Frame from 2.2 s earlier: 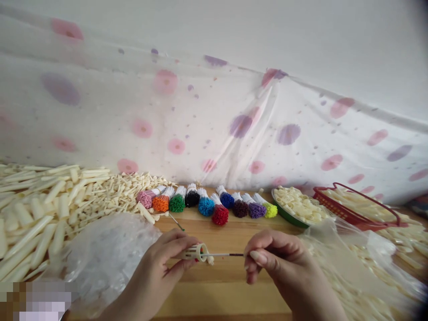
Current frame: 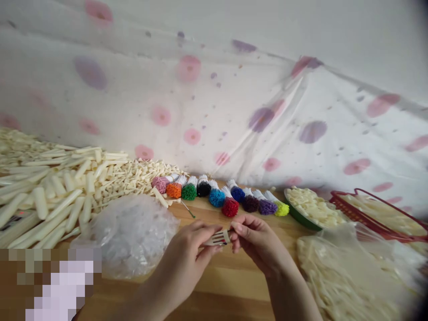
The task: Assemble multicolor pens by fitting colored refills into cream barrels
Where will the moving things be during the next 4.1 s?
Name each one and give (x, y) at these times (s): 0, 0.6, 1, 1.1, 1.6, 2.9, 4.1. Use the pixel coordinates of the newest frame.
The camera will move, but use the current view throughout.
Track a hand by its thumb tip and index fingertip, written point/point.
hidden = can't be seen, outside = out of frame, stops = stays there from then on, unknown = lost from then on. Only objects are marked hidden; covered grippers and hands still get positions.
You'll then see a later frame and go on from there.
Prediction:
cream slotted pen barrel: (214, 239) (206, 235) (204, 231) (204, 229) (207, 234) (205, 243) (193, 230)
left hand: (213, 244)/(225, 229) (204, 236)/(217, 225) (204, 233)/(213, 219) (204, 233)/(213, 219) (201, 238)/(216, 223) (192, 241)/(207, 228) (202, 229)/(197, 232)
right hand: (234, 226)/(234, 232) (225, 226)/(229, 237) (223, 224)/(218, 237) (224, 225)/(217, 236) (224, 234)/(215, 233) (216, 245)/(212, 244) (239, 212)/(238, 219)

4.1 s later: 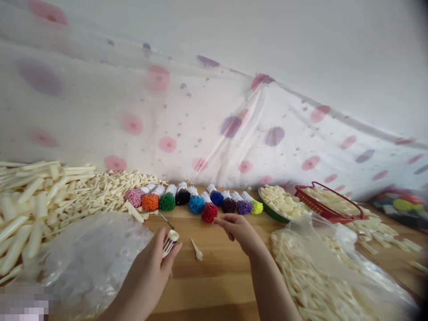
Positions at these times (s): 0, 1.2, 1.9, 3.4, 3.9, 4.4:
cream slotted pen barrel: (167, 245) (167, 244) (167, 242) (181, 273) (182, 271) (181, 269)
purple-tipped refill: hidden hidden (264, 209) (213, 265) hidden hidden
left hand: (177, 243)/(172, 247) (184, 243)/(180, 247) (183, 243)/(180, 243) (188, 283)/(190, 271) (187, 283)/(190, 271) (187, 279)/(190, 268)
right hand: (215, 218)/(215, 225) (243, 202)/(245, 199) (265, 200)/(264, 203) (237, 259)/(233, 265) unknown

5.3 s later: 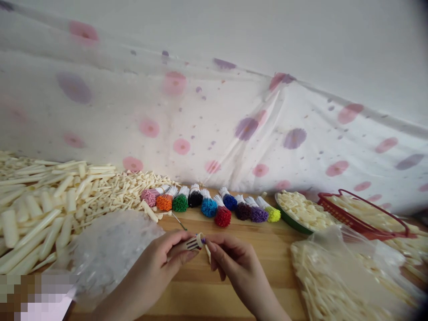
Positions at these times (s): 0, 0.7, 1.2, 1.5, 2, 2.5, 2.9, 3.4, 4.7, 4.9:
cream slotted pen barrel: (189, 245) (191, 250) (192, 253) (191, 251) (195, 257) (197, 260) (197, 260) (198, 258) (201, 263) (199, 272)
left hand: (197, 248)/(201, 241) (196, 253)/(202, 250) (196, 256)/(203, 251) (189, 257)/(198, 250) (192, 262)/(203, 257) (190, 261)/(202, 255) (189, 263)/(201, 255) (188, 260)/(201, 254) (200, 266)/(211, 263) (199, 275)/(210, 284)
right hand: (208, 242)/(199, 250) (203, 243)/(202, 255) (215, 275)/(198, 255) (210, 281)/(196, 257) (210, 259)/(208, 268) (209, 261)/(210, 268) (206, 258)/(211, 265) (207, 257)/(209, 264) (217, 259)/(214, 264) (222, 263)/(217, 266)

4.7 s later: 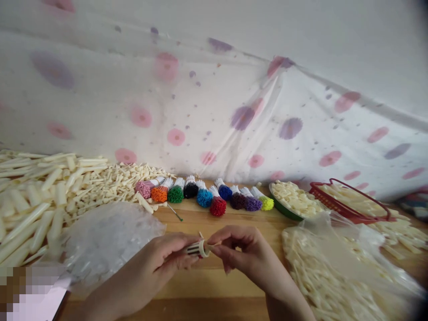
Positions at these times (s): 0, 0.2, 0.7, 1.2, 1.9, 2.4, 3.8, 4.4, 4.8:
cream slotted pen barrel: (194, 251) (191, 259) (191, 263) (191, 261) (193, 257) (192, 251) (189, 268) (189, 262) (190, 258)
left hand: (194, 254)/(205, 250) (192, 263)/(203, 270) (196, 268)/(202, 278) (197, 267)/(203, 273) (197, 264)/(204, 264) (186, 256)/(202, 241) (194, 271)/(202, 283) (195, 268)/(202, 273) (195, 264)/(198, 268)
right hand: (210, 247)/(207, 251) (215, 250)/(209, 253) (211, 255)/(204, 264) (213, 250)/(204, 268) (209, 247)/(204, 263) (202, 249)/(201, 260) (210, 261)/(203, 269) (214, 247)/(203, 267) (210, 246)/(205, 266)

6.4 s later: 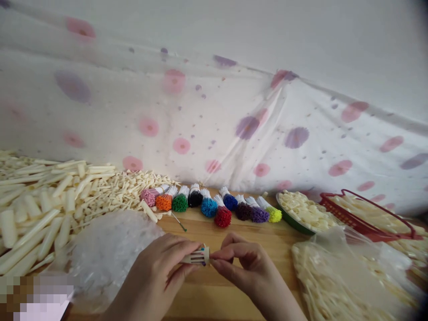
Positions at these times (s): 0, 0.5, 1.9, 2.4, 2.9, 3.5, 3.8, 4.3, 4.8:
cream slotted pen barrel: (196, 257) (172, 242) (168, 238) (169, 242) (169, 242) (172, 247) (173, 247) (175, 247) (169, 244)
yellow-tipped refill: hidden hidden hidden hidden hidden (271, 223) (276, 223) (269, 205) (197, 248)
left hand: (190, 262)/(202, 249) (187, 234)/(181, 234) (174, 221)/(178, 219) (174, 221)/(180, 219) (176, 222)/(182, 220) (178, 226)/(184, 222) (180, 227)/(185, 223) (188, 237)/(192, 226) (191, 243)/(182, 247)
right hand: (211, 260)/(208, 262) (255, 211)/(256, 220) (272, 209)/(276, 207) (275, 212)/(279, 210) (270, 212)/(271, 210) (277, 215)/(278, 213) (279, 215)/(281, 214) (283, 209)/(272, 214) (207, 241)/(209, 253)

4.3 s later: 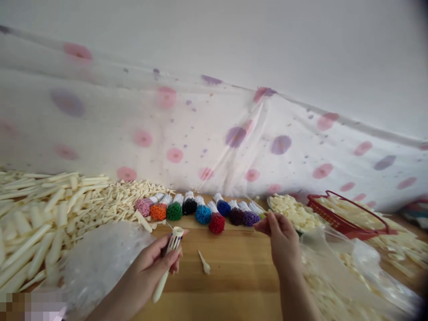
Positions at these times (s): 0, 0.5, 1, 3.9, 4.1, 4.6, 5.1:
cream slotted pen barrel: (169, 256) (164, 253) (159, 248) (176, 263) (177, 263) stops
yellow-tipped refill: (258, 210) (190, 256) (189, 250) hidden hidden (191, 256) hidden
left hand: (181, 245)/(185, 234) (184, 251)/(176, 255) (182, 248)/(174, 252) (181, 264)/(192, 255) (181, 263)/(193, 254) (193, 262)/(201, 251) (193, 267)/(196, 272)
right hand: (270, 213)/(262, 218) (199, 248)/(201, 259) (196, 245)/(199, 247) unknown

